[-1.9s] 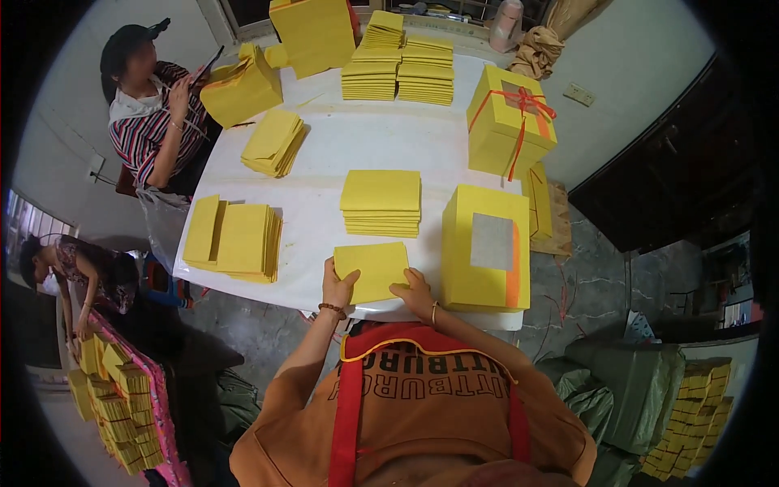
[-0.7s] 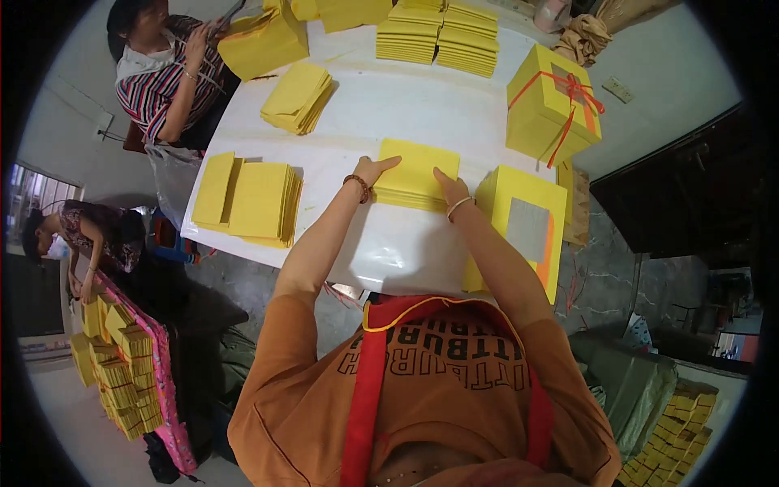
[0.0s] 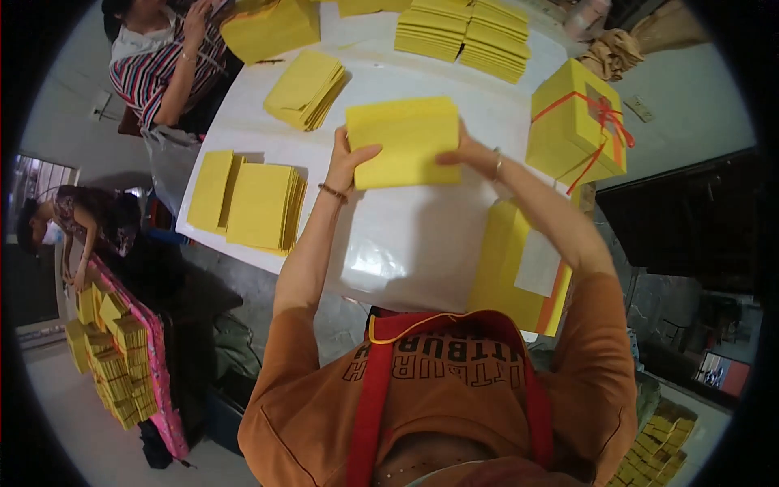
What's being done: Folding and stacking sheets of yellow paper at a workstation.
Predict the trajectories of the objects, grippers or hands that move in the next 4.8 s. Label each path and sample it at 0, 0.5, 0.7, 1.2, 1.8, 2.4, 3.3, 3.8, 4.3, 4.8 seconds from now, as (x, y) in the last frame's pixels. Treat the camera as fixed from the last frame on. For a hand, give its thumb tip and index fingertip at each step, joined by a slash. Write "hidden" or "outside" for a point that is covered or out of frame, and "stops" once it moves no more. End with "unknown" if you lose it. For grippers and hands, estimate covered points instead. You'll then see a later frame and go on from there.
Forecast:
thick stack of folded yellow paper: (404, 142) (424, 146) (425, 132) (429, 130) (432, 96) (438, 124) (446, 140) (415, 66) (417, 61) (418, 61)
left hand: (378, 147)/(361, 126) (401, 188)/(375, 126) (411, 161)/(383, 114) (403, 161)/(397, 123) (406, 111)/(371, 94) (436, 158)/(404, 105) (434, 138)/(416, 127) (401, 65)/(399, 70) (414, 59)/(399, 81) (422, 58)/(416, 75)
right hand: (433, 162)/(439, 107) (448, 173)/(458, 115) (447, 161)/(461, 104) (449, 161)/(448, 124) (455, 127)/(449, 115) (444, 159)/(447, 112) (453, 120)/(451, 110) (493, 105)/(484, 109) (498, 126)/(490, 125) (500, 128)/(492, 127)

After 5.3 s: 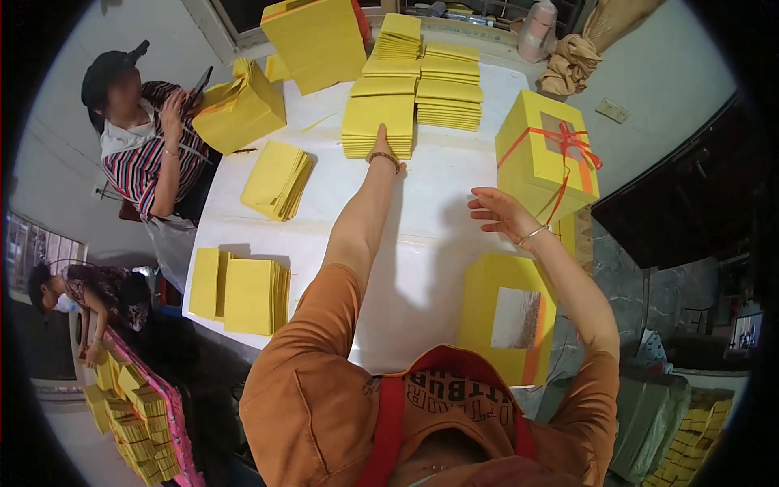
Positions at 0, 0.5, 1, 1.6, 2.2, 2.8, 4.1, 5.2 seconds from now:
thick stack of folded yellow paper: (379, 124) (384, 157) stops
left hand: (382, 123)/(387, 135) (389, 160)/(390, 164) (469, 316)/(464, 287) (489, 374)/(508, 360) (491, 356)/(487, 354) (491, 347)/(488, 347) (478, 320)/(473, 316) (515, 336)/(526, 310)
right hand: (481, 195)/(473, 193) (582, 251)/(572, 226) (547, 317)/(538, 301) (544, 330)/(530, 332) (546, 329)/(530, 333) (530, 341)/(526, 333) (537, 334)/(543, 311) (532, 330)/(539, 312)

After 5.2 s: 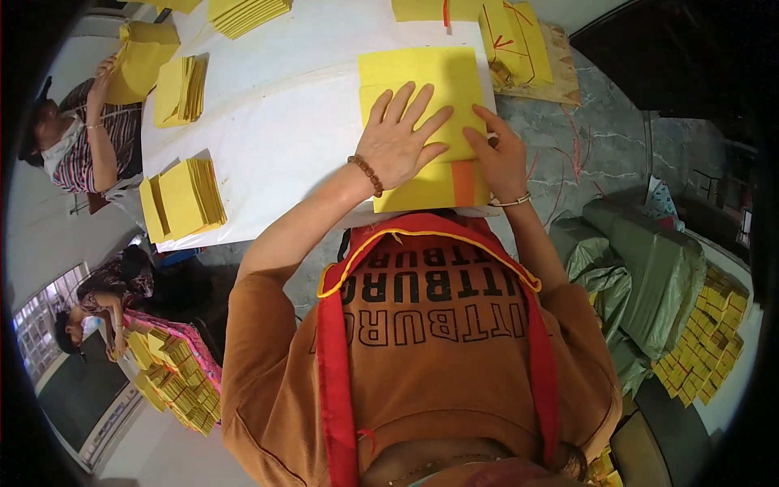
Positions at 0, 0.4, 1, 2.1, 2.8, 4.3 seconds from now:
yellow paper sheet with silver foil: (422, 122) (425, 123) (351, 84) (310, 128) stops
left hand: (442, 145)/(449, 109) (442, 154)/(452, 113) (341, 114)/(352, 77) (399, 177)/(409, 151) (422, 183)/(418, 180) (383, 146)/(380, 151)
right hand: (468, 136)/(474, 113) (452, 189)/(457, 148) (499, 153)/(502, 124) (472, 160)/(471, 146) (480, 150)/(470, 142) (469, 153)/(473, 124)

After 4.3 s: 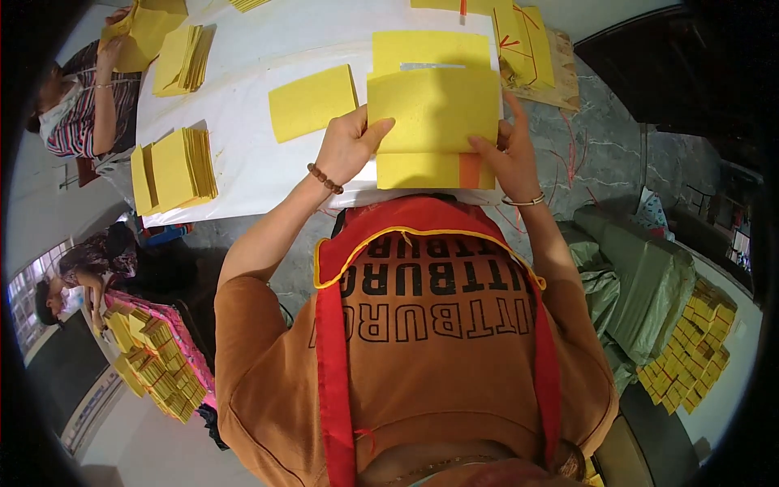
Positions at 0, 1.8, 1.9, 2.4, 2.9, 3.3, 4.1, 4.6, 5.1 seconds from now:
yellow paper sheet with silver foil: (433, 112) (433, 107) (433, 98) (309, 100) (316, 100) (315, 100) stops
yellow paper sheet with silver foil: hidden hidden hidden (418, 106) (418, 106) (418, 106) (439, 105) stops
left hand: (390, 121)/(385, 127) (432, 143)/(453, 111) (431, 123)/(450, 96) (314, 117)/(321, 91) (324, 126)/(330, 94) (326, 131)/(328, 95) (433, 180)/(437, 156) (430, 152)/(422, 149) (423, 151)/(422, 152)
right hand: (476, 135)/(481, 108) (489, 220)/(477, 190) (536, 438)/(540, 475) (493, 460)/outside (522, 459)/(540, 486) (619, 461)/(610, 485) (480, 145)/(474, 138) (485, 134)/(474, 134) (492, 130)/(478, 132)

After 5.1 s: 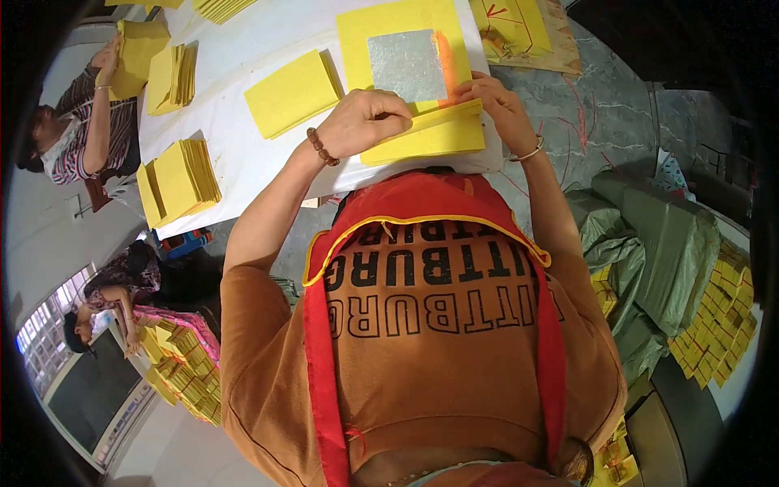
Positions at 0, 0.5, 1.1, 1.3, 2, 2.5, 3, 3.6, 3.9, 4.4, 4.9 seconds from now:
yellow paper sheet with silver foil: (409, 68) (408, 68) (413, 80) (416, 107) (409, 80) (407, 78) (410, 80) (399, 72) (287, 84) (303, 93) (297, 92)
left hand: (403, 123)/(404, 124) (403, 123)/(403, 125) (364, 113)/(389, 90) (359, 126)/(394, 118) (373, 93)/(370, 85) (417, 124)/(426, 77) (427, 151)/(436, 100) (398, 98)/(414, 62) (293, 103)/(292, 77) (312, 118)/(311, 85) (310, 112)/(301, 74)
right hand: (475, 92)/(462, 97) (490, 91)/(465, 99) (465, 107)/(459, 92) (472, 123)/(460, 109) (458, 93)/(466, 65) (456, 91)/(464, 65) (449, 151)/(443, 114) (534, 89)/(513, 71) (521, 90)/(501, 80) (504, 100)/(493, 87) (478, 113)/(472, 102)

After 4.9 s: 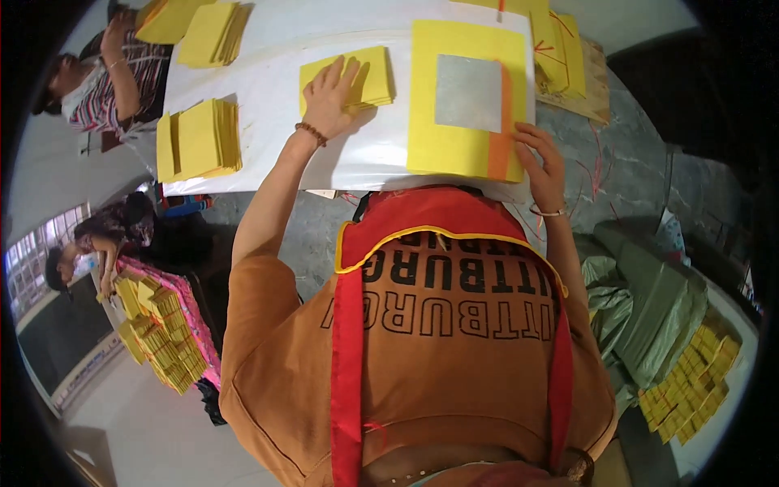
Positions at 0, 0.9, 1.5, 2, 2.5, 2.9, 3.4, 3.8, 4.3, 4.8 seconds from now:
yellow paper sheet with silver foil: (469, 96) (468, 92) (468, 92) (468, 93) (467, 134) (471, 103) (466, 102) (466, 107) (464, 104) (342, 60)
left hand: (355, 104)/(356, 64) (460, 147)/(456, 145) (454, 139)/(453, 142) (441, 158)/(460, 134) (415, 145)/(437, 135) (426, 112)/(421, 109) (424, 104)/(407, 56) (471, 157)/(487, 115) (463, 140)/(482, 110) (331, 78)/(350, 52)
right hand: (520, 146)/(516, 135) (522, 138)/(510, 132) (534, 135)/(513, 134) (509, 144)/(512, 133) (509, 164)/(505, 149) (506, 136)/(517, 105) (504, 121)/(514, 98) (504, 125)/(514, 103) (495, 161)/(502, 127) (550, 140)/(547, 122)

